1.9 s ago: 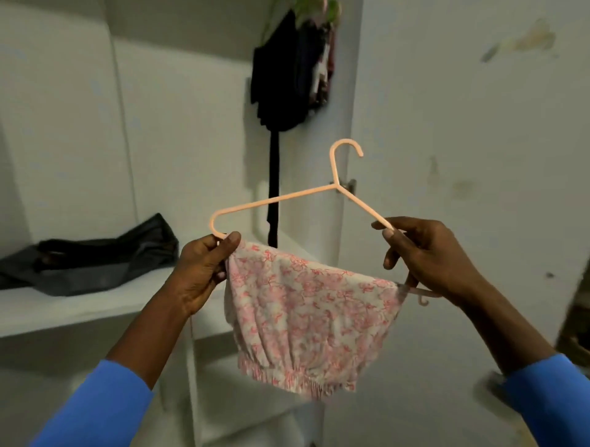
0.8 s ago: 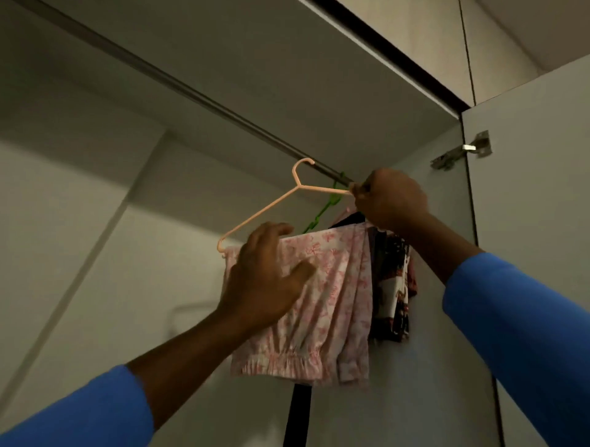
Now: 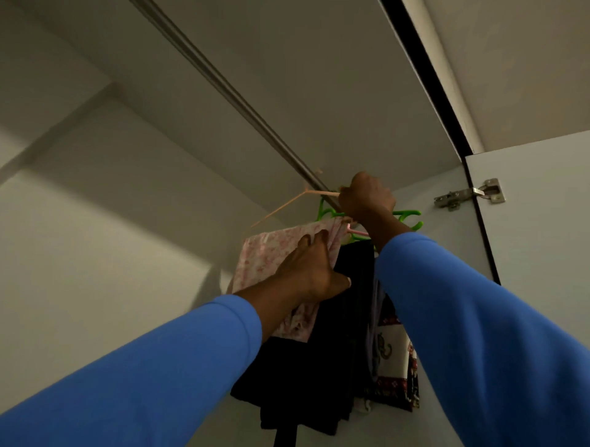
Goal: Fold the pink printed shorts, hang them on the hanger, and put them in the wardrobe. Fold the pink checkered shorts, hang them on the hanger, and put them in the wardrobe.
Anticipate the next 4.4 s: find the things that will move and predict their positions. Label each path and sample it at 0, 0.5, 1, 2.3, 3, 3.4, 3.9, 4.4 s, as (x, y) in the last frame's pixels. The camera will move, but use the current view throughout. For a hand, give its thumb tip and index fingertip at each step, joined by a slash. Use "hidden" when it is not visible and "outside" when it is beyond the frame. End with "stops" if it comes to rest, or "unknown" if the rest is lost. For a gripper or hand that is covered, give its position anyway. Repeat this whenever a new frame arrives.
peach plastic hanger: (305, 193) (297, 202) (292, 202) hidden hidden hidden hidden hidden
pink floral printed shorts: (277, 258) (274, 287) (282, 294) hidden hidden hidden hidden hidden
left hand: (351, 280)/(325, 230) (334, 370)/(314, 300) outside/(340, 398) unknown
right hand: (344, 191)/(355, 189) (357, 208)/(364, 224) (390, 409)/(396, 336) unknown

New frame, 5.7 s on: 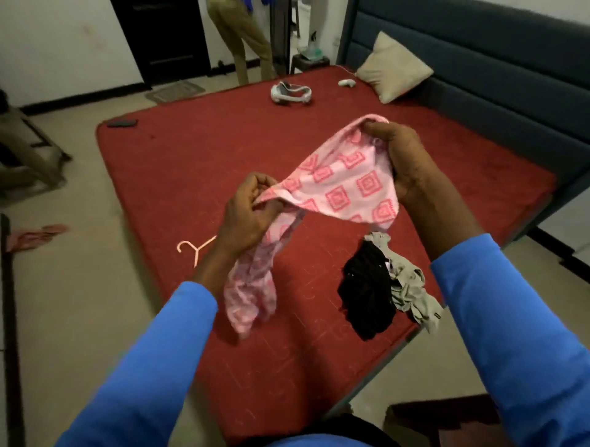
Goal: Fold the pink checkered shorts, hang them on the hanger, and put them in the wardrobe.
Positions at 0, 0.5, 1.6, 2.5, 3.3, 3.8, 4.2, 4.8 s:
pink checkered shorts: (313, 189) (278, 236) (292, 315) (294, 297) (285, 265) (273, 295) (281, 291) (280, 303)
left hand: (284, 197)/(277, 189) (236, 242)/(231, 264) (288, 276)/(293, 277) (281, 266)/(272, 255) (235, 259)/(228, 261) (269, 229)/(265, 220) (272, 254)/(269, 227) (272, 243)/(263, 235)
right hand: (357, 138)/(354, 133) (366, 197)/(359, 190) (294, 286)/(285, 275) (295, 236)/(288, 238) (334, 219)/(334, 228) (270, 275)/(269, 237) (291, 263)/(282, 247) (288, 281)/(284, 229)

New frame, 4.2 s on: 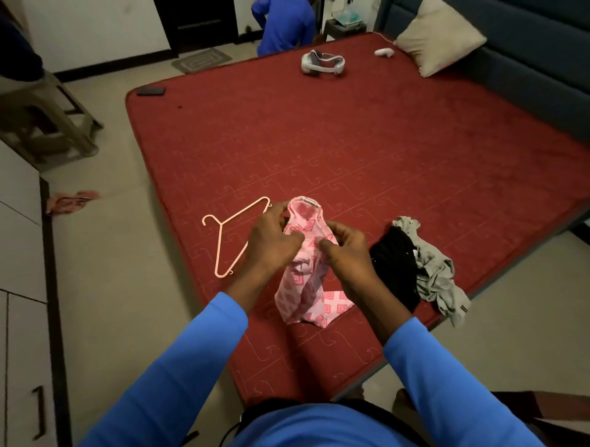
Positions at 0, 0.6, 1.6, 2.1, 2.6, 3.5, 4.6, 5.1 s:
pink checkered shorts: (306, 272) (305, 285) (358, 207) (321, 224) (371, 255) (351, 328) (293, 295) (294, 310)
left hand: (302, 235)/(299, 207) (302, 224)/(293, 214) (333, 99)/(342, 85) (319, 125)/(325, 119) (292, 249)/(294, 245) (290, 286)/(292, 295) (257, 266)/(254, 267) (258, 358)/(252, 354)
right hand: (321, 245)/(312, 228) (317, 264)/(316, 210) (357, 109)/(379, 47) (370, 98)/(364, 101) (452, 118)/(452, 141) (408, 209)/(414, 219) (315, 279)/(328, 269) (315, 366)/(324, 371)

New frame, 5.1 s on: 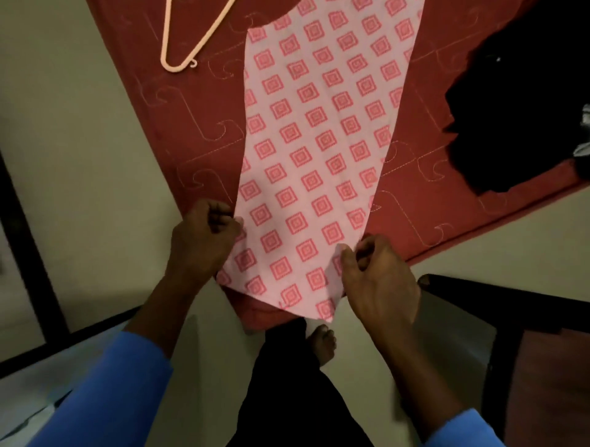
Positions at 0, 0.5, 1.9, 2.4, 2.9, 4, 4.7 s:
pink checkered shorts: (313, 138) (315, 156) (307, 170) (311, 164) (309, 165) (322, 160) (325, 150)
left hand: (240, 218)/(229, 211) (237, 253)/(222, 259) (236, 217)/(220, 226) (235, 258)/(222, 255) (225, 252)/(216, 251) (379, 153)/(386, 147) (370, 146)/(383, 144)
right hand: (343, 242)/(357, 251) (326, 287)/(334, 295) (354, 269)/(352, 282) (340, 295)/(343, 299) (333, 298)/(336, 302) (328, 288)/(355, 283) (323, 295)/(350, 281)

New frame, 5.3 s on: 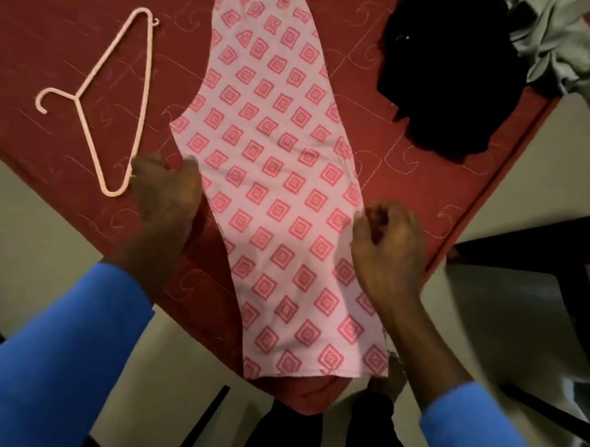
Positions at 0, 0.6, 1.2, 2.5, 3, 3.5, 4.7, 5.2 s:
pink checkered shorts: (277, 189) (282, 185) (273, 177) (266, 163) (264, 166) (267, 168) (284, 167) (291, 185)
left hand: (192, 153)/(173, 158) (213, 177)/(210, 176) (189, 141)/(204, 145) (153, 90)/(152, 101) (178, 166)/(168, 168) (251, 235)/(253, 235) (265, 199)/(245, 192) (296, 94)/(311, 70)
right hand: (359, 211)/(365, 211) (318, 140)/(331, 144) (342, 117)/(332, 98) (309, 39)/(293, 26) (334, 130)/(338, 126) (335, 213)/(354, 224) (382, 197)/(385, 192) unknown

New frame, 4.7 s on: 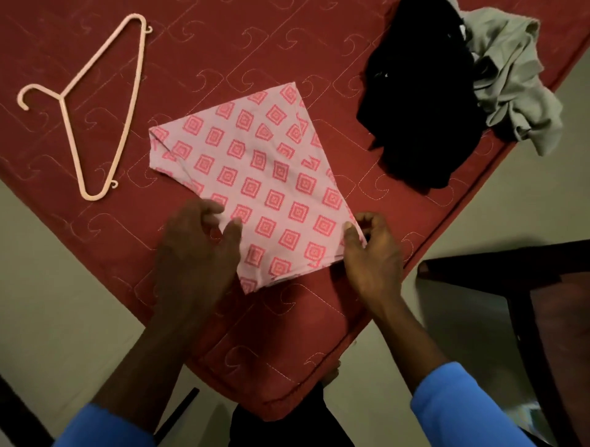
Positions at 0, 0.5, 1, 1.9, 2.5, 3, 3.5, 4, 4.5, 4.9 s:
peach plastic hanger: (96, 104) (96, 104) (96, 104) (134, 103) (228, 129) (222, 123) (238, 146) (250, 156) stops
pink checkered shorts: (263, 184) (270, 200) (271, 188) (257, 182) (260, 189) (264, 190) (271, 212) (280, 223) (279, 230) (282, 230)
left hand: (240, 218)/(221, 211) (279, 116)/(295, 95) (284, 93)/(280, 64) (78, 131)/(83, 115) (157, 143)/(159, 123) (156, 136)/(151, 130) (171, 175)/(171, 170) (188, 187)/(190, 183) stops

